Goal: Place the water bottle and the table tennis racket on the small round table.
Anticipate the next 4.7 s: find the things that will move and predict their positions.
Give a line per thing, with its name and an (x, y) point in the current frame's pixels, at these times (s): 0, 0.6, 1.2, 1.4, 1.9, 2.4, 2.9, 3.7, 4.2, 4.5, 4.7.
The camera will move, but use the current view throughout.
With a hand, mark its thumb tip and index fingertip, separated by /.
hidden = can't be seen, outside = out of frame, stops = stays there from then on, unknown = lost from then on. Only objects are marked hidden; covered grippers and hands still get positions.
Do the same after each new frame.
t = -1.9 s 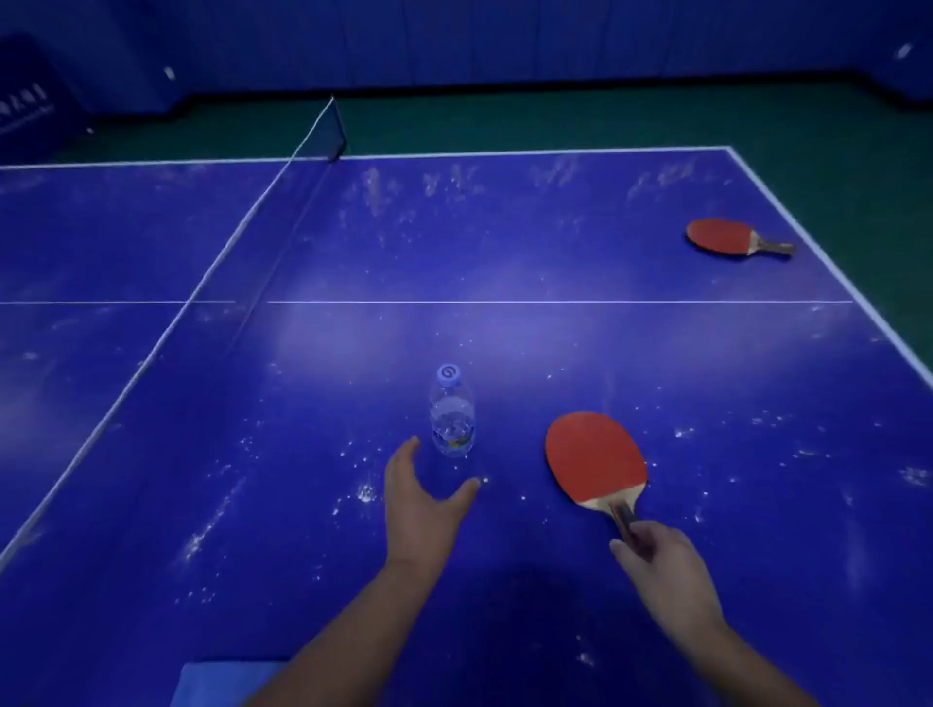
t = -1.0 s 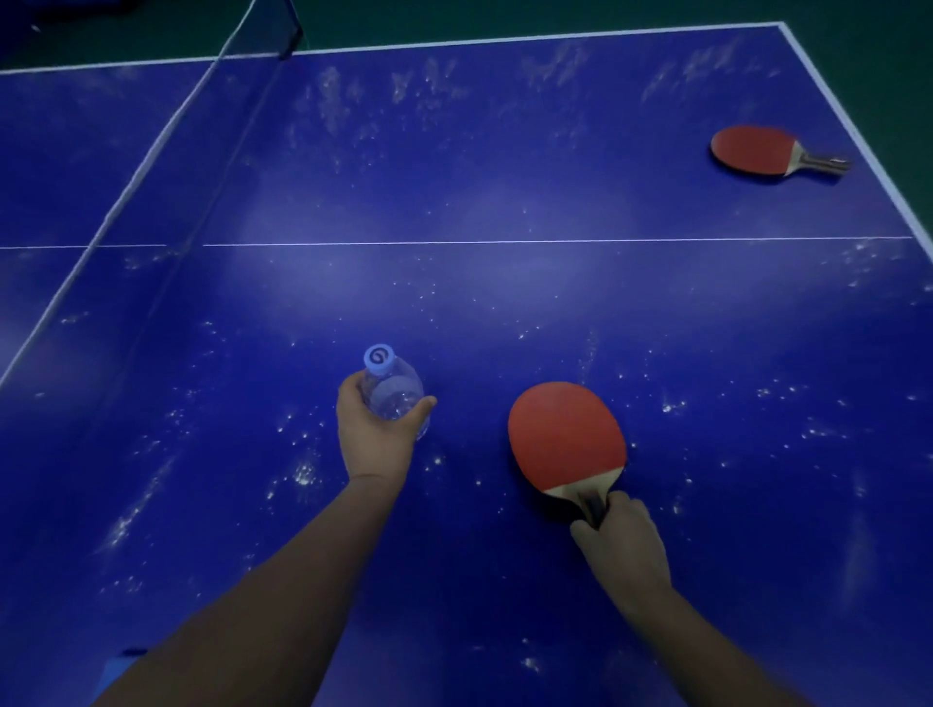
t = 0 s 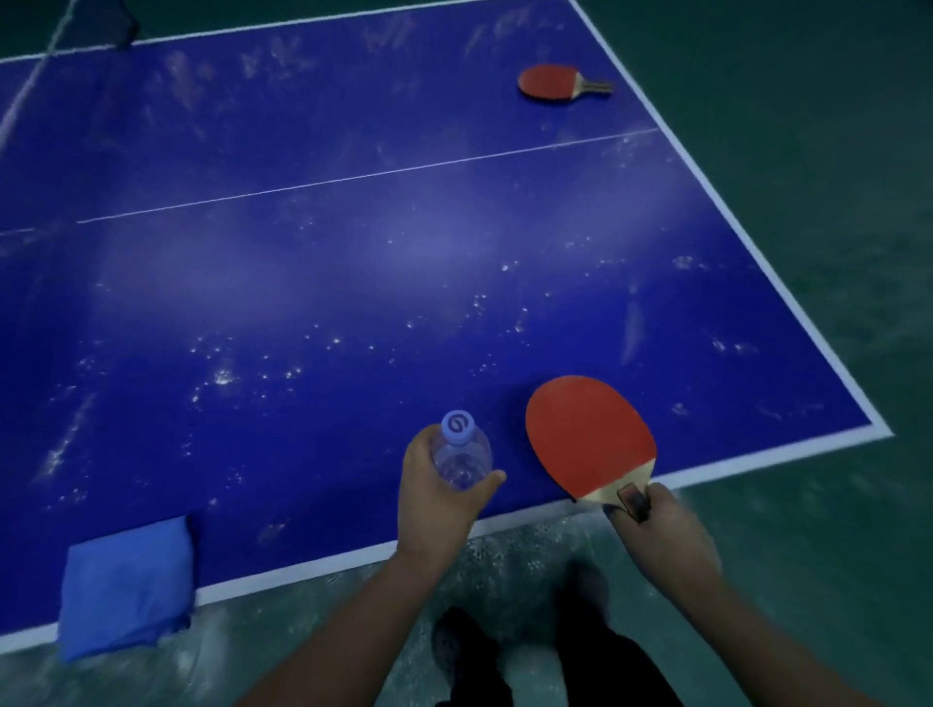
clear water bottle with blue cap: (462, 455) (865, 417) (916, 265) (885, 228) (873, 140) (784, 66) (682, 36) (629, 54) (659, 34) (747, 14) outside
red table tennis racket: (593, 443) outside outside outside (883, 140) (760, 70) (615, 51) (560, 68) (645, 37) (774, 17) (899, 8)
red table tennis racket: (554, 83) (554, 83) (554, 83) (554, 83) (554, 83) (554, 83) (554, 83) (590, 79) (614, 77) (727, 51) (837, 40)
left hand: (502, 471)/(453, 424) (898, 443)/(803, 393) outside/(866, 264) (900, 251)/(851, 231) (864, 167)/(845, 145) (776, 91)/(762, 73) (686, 52)/(659, 53) (637, 71)/(611, 65) (668, 52)/(642, 45) (762, 38)/(731, 25) (873, 7)/(832, 7)
right hand: (610, 505)/(639, 518) outside outside outside (904, 185)/(932, 174) (784, 103)/(802, 93) (635, 75)/(647, 68) (590, 94)/(592, 85) (674, 73)/(679, 60) (788, 63)/(801, 54) (894, 64)/(912, 55)

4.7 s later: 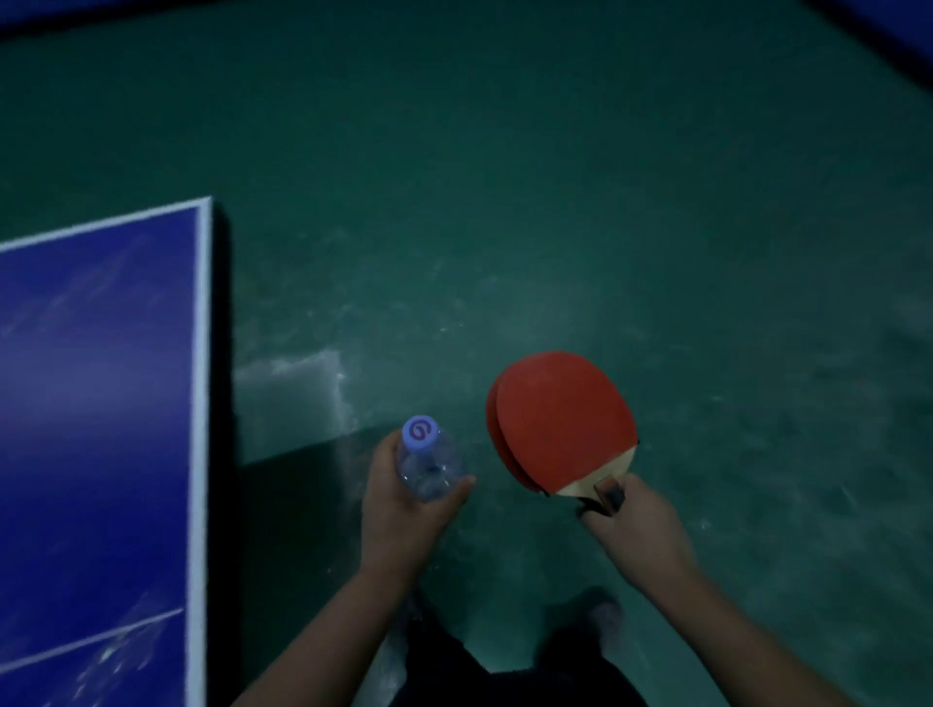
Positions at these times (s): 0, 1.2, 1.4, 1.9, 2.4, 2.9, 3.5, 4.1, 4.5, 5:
clear water bottle with blue cap: (429, 459) outside outside outside outside outside outside outside outside outside
red table tennis racket: (567, 424) outside outside outside outside outside outside outside outside outside
red table tennis racket: (497, 431) outside outside outside outside outside outside outside outside outside
left hand: (473, 488)/(427, 444) outside outside outside outside outside outside outside outside outside
right hand: (580, 510)/(604, 507) outside outside outside outside outside outside outside outside outside

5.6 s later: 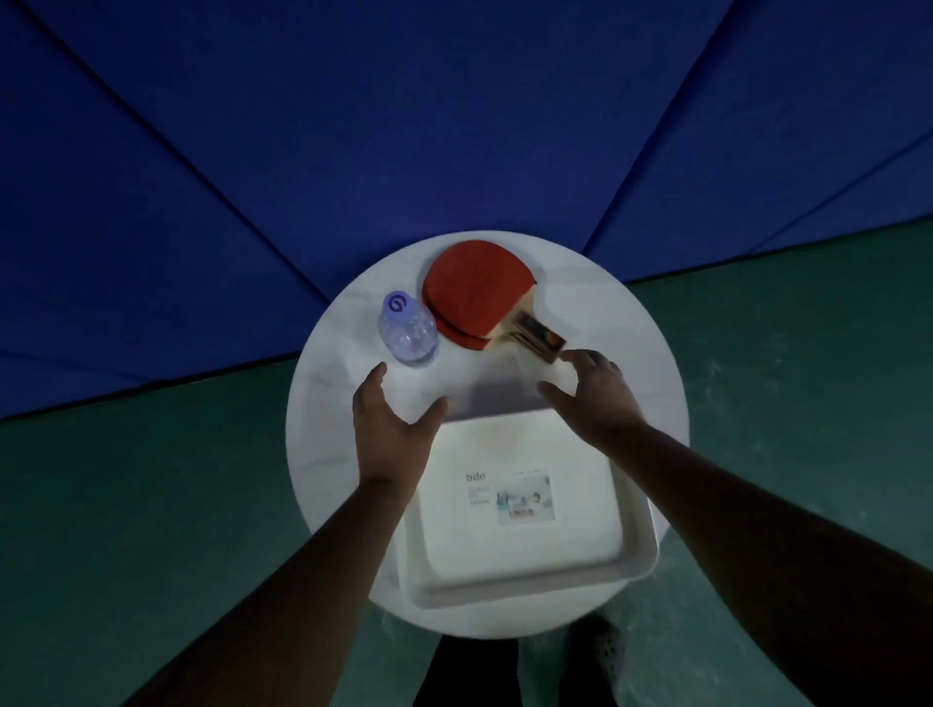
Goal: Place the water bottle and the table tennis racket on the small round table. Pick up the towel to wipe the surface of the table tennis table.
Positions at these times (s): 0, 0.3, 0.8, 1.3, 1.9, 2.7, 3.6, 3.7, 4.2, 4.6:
left hand: (446, 401)/(383, 368) (532, 501)/(512, 465) outside outside unknown
right hand: (541, 387)/(562, 357) (643, 529)/(657, 492) outside outside unknown

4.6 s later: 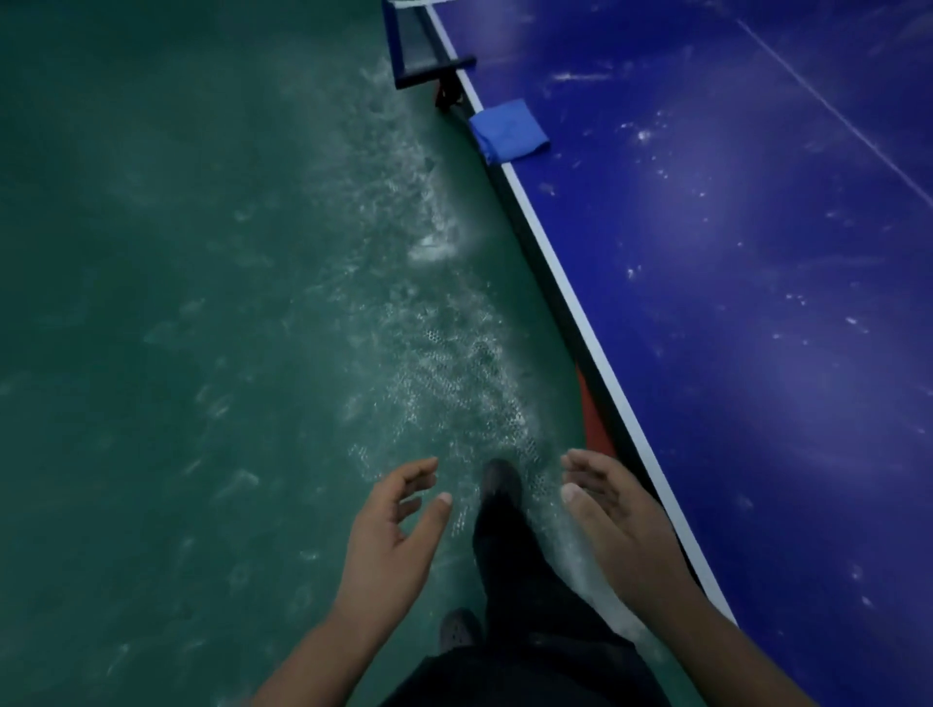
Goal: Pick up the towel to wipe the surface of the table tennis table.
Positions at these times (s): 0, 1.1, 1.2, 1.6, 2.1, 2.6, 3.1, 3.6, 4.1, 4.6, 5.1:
folded blue towel: (507, 131) (507, 131) (507, 131) (515, 134) (535, 113) (590, 102) (582, 88) (544, 94) (553, 123) (558, 147) (544, 166)
left hand: (444, 499)/(439, 469) (428, 100)/(431, 81) (436, 81)/(442, 74) (475, 80)/(481, 84) (477, 91)/(485, 85) (475, 89)/(484, 79) (454, 87)/(464, 80) (453, 77)/(460, 72) (502, 86)/(516, 81) (503, 92)/(515, 91) (501, 91)/(515, 92)
right hand: (568, 493)/(564, 457) (471, 79)/(481, 88) (476, 87)/(485, 85) (480, 113)/(489, 110) (511, 92)/(512, 91) (568, 71)/(582, 67) (562, 51)/(581, 48) (523, 63)/(540, 60) (530, 93)/(550, 88) (536, 116)/(555, 115) (529, 128)/(551, 131)

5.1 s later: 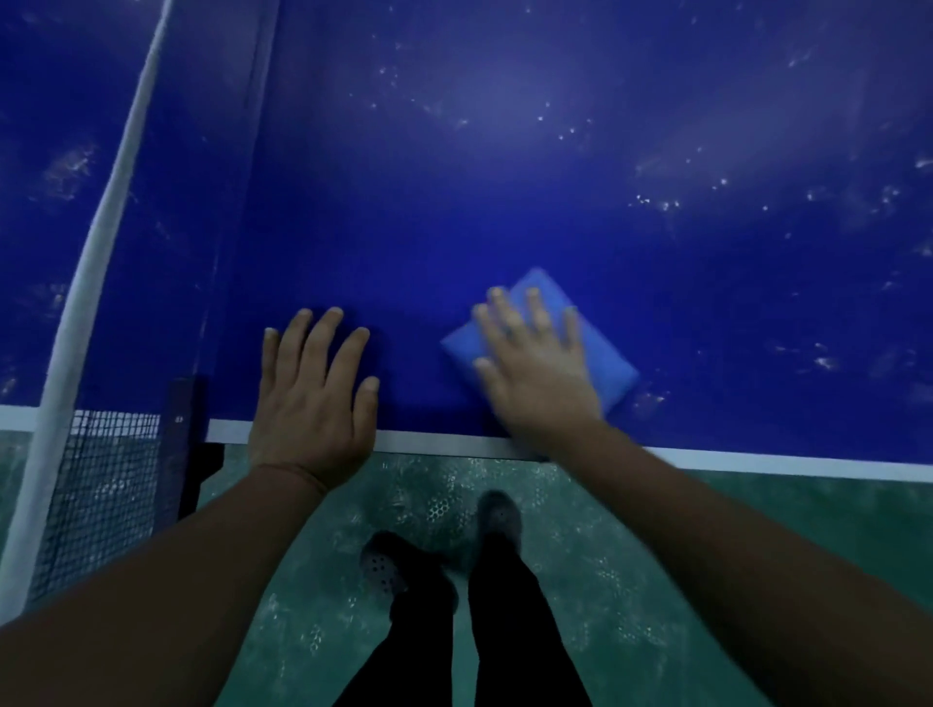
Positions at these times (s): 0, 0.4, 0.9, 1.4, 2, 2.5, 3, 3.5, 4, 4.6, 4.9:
folded blue towel: (539, 360) (551, 381) (618, 370) (678, 291) (583, 247) (597, 230) (515, 209) (602, 99) (491, 40) (364, 202) (410, 11)
left hand: (368, 373)/(351, 331) (371, 377)/(356, 337) (369, 378)/(348, 336) (369, 378)/(342, 339) (370, 380)/(347, 342) (370, 381)/(350, 345) (366, 371)/(349, 342) (359, 337)/(324, 320) (355, 341)/(322, 321) (353, 341)/(314, 315) (355, 344)/(325, 323)
right hand: (482, 358)/(485, 312) (495, 380)/(499, 332) (567, 364)/(578, 318) (641, 260)/(666, 225) (539, 244)/(536, 203) (545, 207)/(566, 168) (471, 212)/(460, 171) (562, 78)/(573, 50) (441, 25)/outside (322, 235)/(293, 202) (351, 5)/outside

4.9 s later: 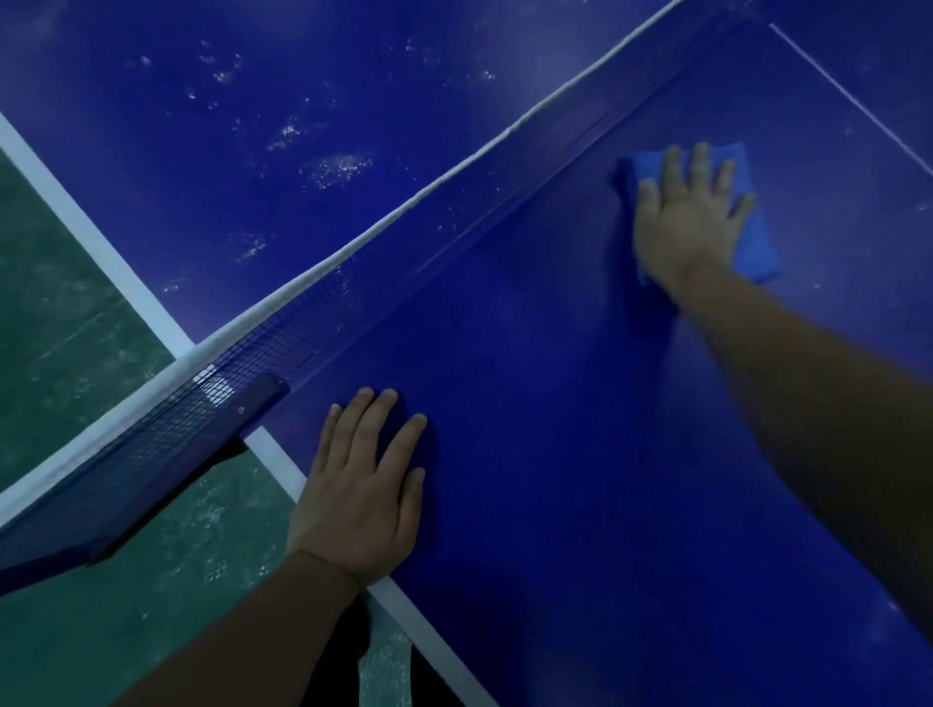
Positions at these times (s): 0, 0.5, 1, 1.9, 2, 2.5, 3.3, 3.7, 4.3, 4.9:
folded blue towel: (700, 216) (634, 262) (691, 221) (763, 96) (705, 126) (831, 142) (756, 92) (893, 204) (829, 211) (840, 285)
left hand: (414, 464)/(409, 417) (428, 457)/(419, 414) (590, 270)/(578, 219) (579, 282)/(575, 235) (578, 281)/(574, 235) (585, 274)/(577, 232) (595, 263)/(573, 235) (595, 265)/(573, 233) (582, 279)/(572, 237) (593, 269)/(580, 225)
right hand: (651, 185)/(680, 154) (578, 247)/(587, 206) (640, 212)/(640, 172) (712, 74)/(721, 43) (656, 125)/(648, 94) (799, 94)/(828, 80) (724, 49)/(747, 26) (883, 154)/(916, 154) (787, 170)/(809, 147) (788, 283)/(789, 242)

